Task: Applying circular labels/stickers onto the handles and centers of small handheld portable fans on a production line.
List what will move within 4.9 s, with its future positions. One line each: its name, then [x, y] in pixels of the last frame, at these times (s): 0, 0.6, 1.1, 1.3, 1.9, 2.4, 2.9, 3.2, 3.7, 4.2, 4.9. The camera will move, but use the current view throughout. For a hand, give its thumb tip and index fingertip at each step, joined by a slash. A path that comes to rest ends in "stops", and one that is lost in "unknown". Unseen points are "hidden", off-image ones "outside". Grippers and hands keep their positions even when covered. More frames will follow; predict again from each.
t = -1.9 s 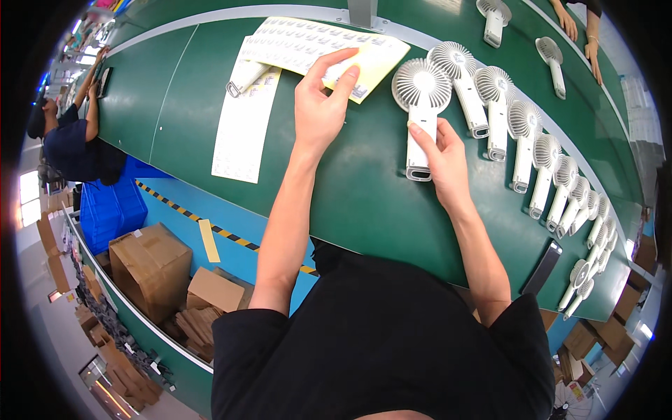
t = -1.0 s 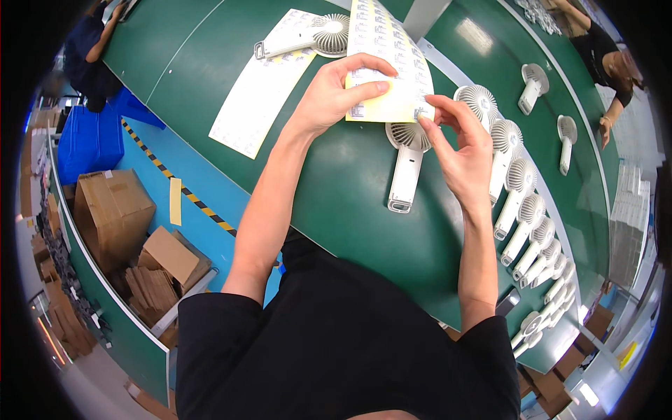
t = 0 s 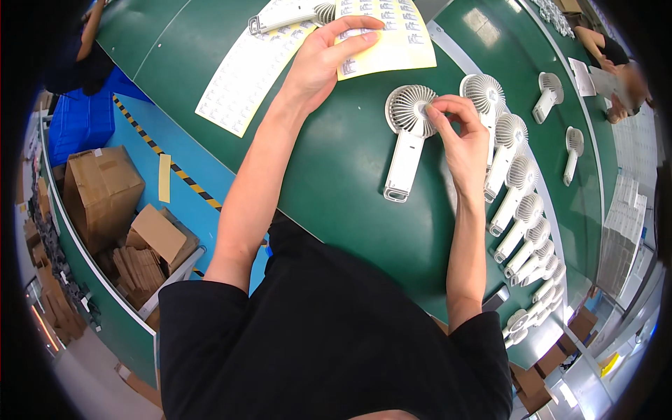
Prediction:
yellow-backed sticker sheet: [386, 31] [386, 36] [387, 36] [388, 36] [389, 33] [386, 24] [387, 43] [388, 33] [370, 24] [387, 49] [389, 46]
white handheld fan: [410, 139] [410, 139] [410, 139] [410, 139] [410, 136] [482, 40] [487, 6] stops
white handheld fan: [299, 13] [299, 13] [299, 13] [299, 13] [299, 13] [299, 13] [299, 13] [300, 10] [389, 0] [461, 111] [459, 122]
right hand: [430, 111]/[432, 108] [426, 110]/[429, 106] [425, 110]/[430, 106] [424, 109]/[429, 106] [412, 135]/[443, 138] [498, 51]/[489, 54] outside [268, 23]/[297, 13] [364, 17]/[364, 19] [466, 107]/[432, 102] [464, 130]/[428, 125]

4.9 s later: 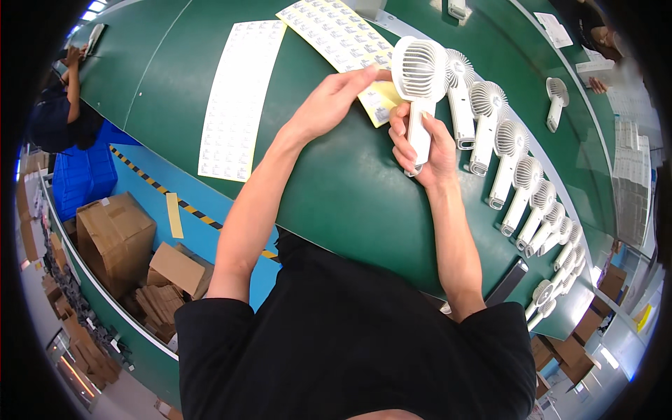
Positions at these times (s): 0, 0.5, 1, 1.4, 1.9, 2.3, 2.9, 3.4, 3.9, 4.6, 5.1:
yellow-backed sticker sheet: [341, 47] [341, 50] [333, 51] [343, 52] [350, 48] [348, 48] [301, 40] [342, 39] [340, 30] [332, 33] [340, 42]
white handheld fan: [421, 102] [388, 118] [381, 113] [385, 96] [383, 98] [383, 97] [419, 106] [413, 112] [391, 128] [385, 130] [385, 130]
left hand: [377, 81]/[389, 78] [408, 125]/[411, 117] [399, 116]/[402, 111] [400, 105]/[399, 100] [397, 103]/[398, 98] [394, 98]/[395, 100] [359, 65]/[350, 53] [343, 58]/[344, 40] [346, 59]/[337, 34] [357, 84]/[369, 61] [378, 88]/[365, 59]
right hand: [432, 109]/[396, 113] [383, 137]/[373, 144] [377, 131]/[368, 137] [368, 121]/[368, 114] [362, 124]/[368, 119] [365, 119]/[364, 118] [416, 116]/[403, 108] [406, 121]/[401, 120] [389, 133]/[404, 140] [353, 83]/[356, 73] [403, 93]/[408, 89]

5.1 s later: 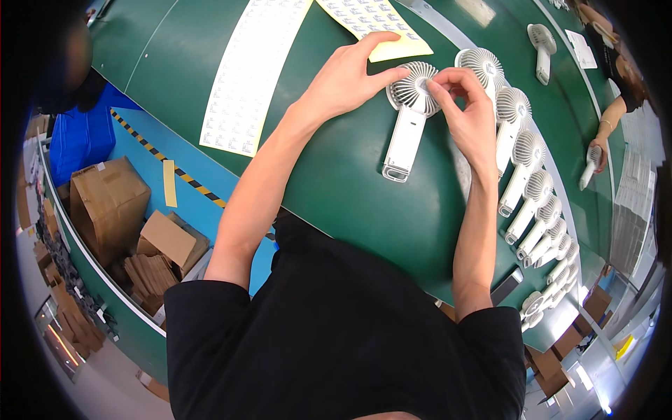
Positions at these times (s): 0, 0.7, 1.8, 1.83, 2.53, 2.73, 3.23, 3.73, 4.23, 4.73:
yellow-backed sticker sheet: [373, 21] [375, 26] outside outside outside outside [368, 5] [364, 6] [348, 16] [372, 10]
white handheld fan: [411, 118] [411, 118] [493, 54] [496, 46] [505, 10] stops
white handheld fan: hidden hidden outside outside [495, 8] [503, 10] [464, 64] [416, 75] [405, 92] [422, 72]
left hand: [406, 75]/[395, 42] [407, 77]/[396, 44] [367, 29]/[370, 18] [368, 30]/[370, 19] [377, 39]/[381, 28] [374, 37]/[379, 26] [390, 55]/[403, 49] [426, 79]/[424, 77] [426, 104]/[426, 82] [423, 86]/[421, 73]
right hand: [433, 84]/[437, 82] [430, 88]/[435, 84] [488, 68]/[486, 77] [499, 53]/[493, 63] [485, 5]/[499, 20] [496, 18]/[497, 24] [471, 74]/[454, 68] [423, 93]/[402, 88] [404, 113]/[394, 119] [404, 95]/[388, 93]

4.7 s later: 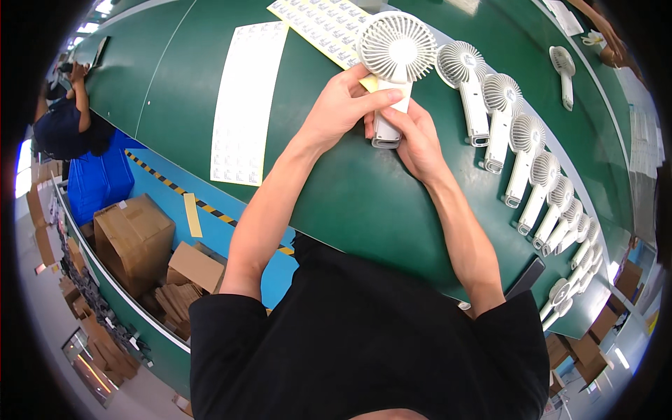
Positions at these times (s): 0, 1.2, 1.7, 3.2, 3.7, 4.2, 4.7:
yellow-backed sticker sheet: [336, 31] [288, 35] [335, 22] [351, 36] [344, 40] [345, 39] [327, 32]
white handheld fan: [394, 82] [407, 83] [425, 103] [398, 122] stops
left hand: [399, 95]/[398, 81] [337, 46]/[337, 36] [354, 58]/[353, 35] [365, 75]/[371, 44] [360, 76]/[362, 49] [362, 77]/[361, 51] [359, 72]/[356, 47]
right hand: [383, 107]/[370, 108] [389, 99]/[407, 94] [413, 112]/[421, 112] [420, 79]/[425, 74] [420, 89]/[425, 86] [418, 89]/[423, 83] [388, 135]/[421, 140]

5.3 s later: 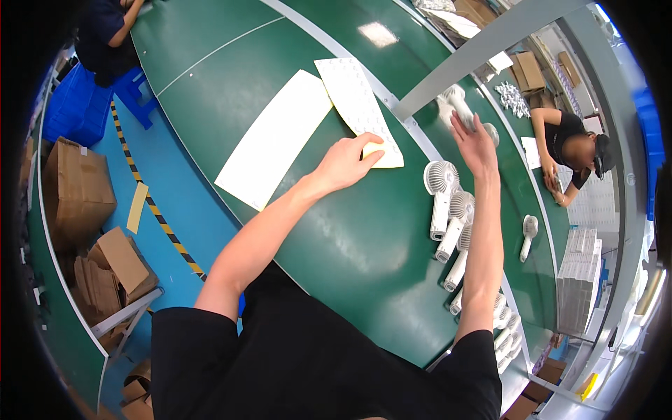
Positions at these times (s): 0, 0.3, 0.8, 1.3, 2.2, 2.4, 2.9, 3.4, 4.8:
yellow-backed sticker sheet: [357, 108] [360, 108] [367, 116] [373, 119] [375, 123] [377, 124] [384, 131] [382, 132] [330, 83]
white handheld fan: [459, 106] [502, 142] stops
white handheld fan: [441, 195] [441, 195] [441, 195] [441, 195] [437, 206] [367, 148] stops
white handheld fan: [508, 327] [508, 327] [508, 327] [508, 327] [508, 327] [508, 327] [508, 330] [512, 365] [398, 182]
left hand: [382, 154]/[379, 144] [378, 152]/[380, 141] [377, 156]/[385, 149] [377, 159]/[385, 149] [378, 160]/[384, 151] [377, 160]/[384, 150] [380, 162]/[386, 153] [377, 161]/[382, 152] [377, 156]/[369, 101]
right hand: [474, 117]/[460, 115] [454, 123]/[444, 125] [519, 371]/[553, 324] unknown

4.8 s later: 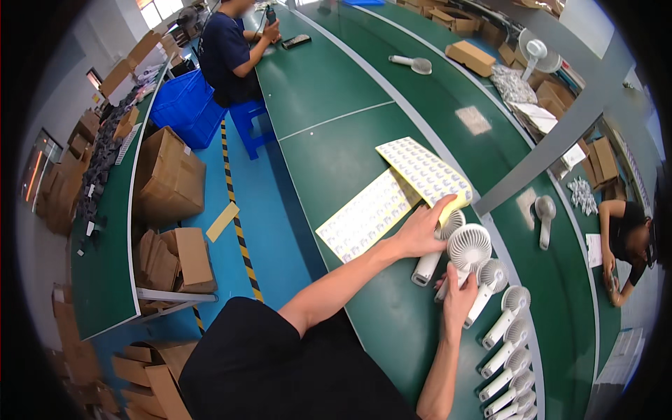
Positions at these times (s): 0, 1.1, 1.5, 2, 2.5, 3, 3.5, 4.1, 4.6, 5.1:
yellow-backed sticker sheet: [425, 173] [460, 205] [468, 220] [465, 218] [492, 246] [492, 244] [460, 231] [463, 246] [466, 255] [462, 245]
white handheld fan: [462, 265] [482, 270] [470, 273] [474, 274] [485, 275] [476, 276] [508, 289] [515, 344] outside hidden
left hand: [452, 242]/[454, 194] [454, 236]/[464, 231] [463, 281]/[469, 268] [462, 282]/[469, 272] [466, 282]/[473, 276] [461, 284]/[469, 281] [465, 239]/[479, 254] [470, 261]/[477, 267] [464, 273]/[470, 270] [459, 277]/[468, 273]
right hand: [448, 265]/[452, 264] [463, 277]/[463, 270] [450, 283]/[442, 275] [451, 285]/[442, 279] [441, 282]/[462, 271] [435, 282]/[457, 274] [497, 300]/[481, 287] [498, 352]/[491, 333] outside outside

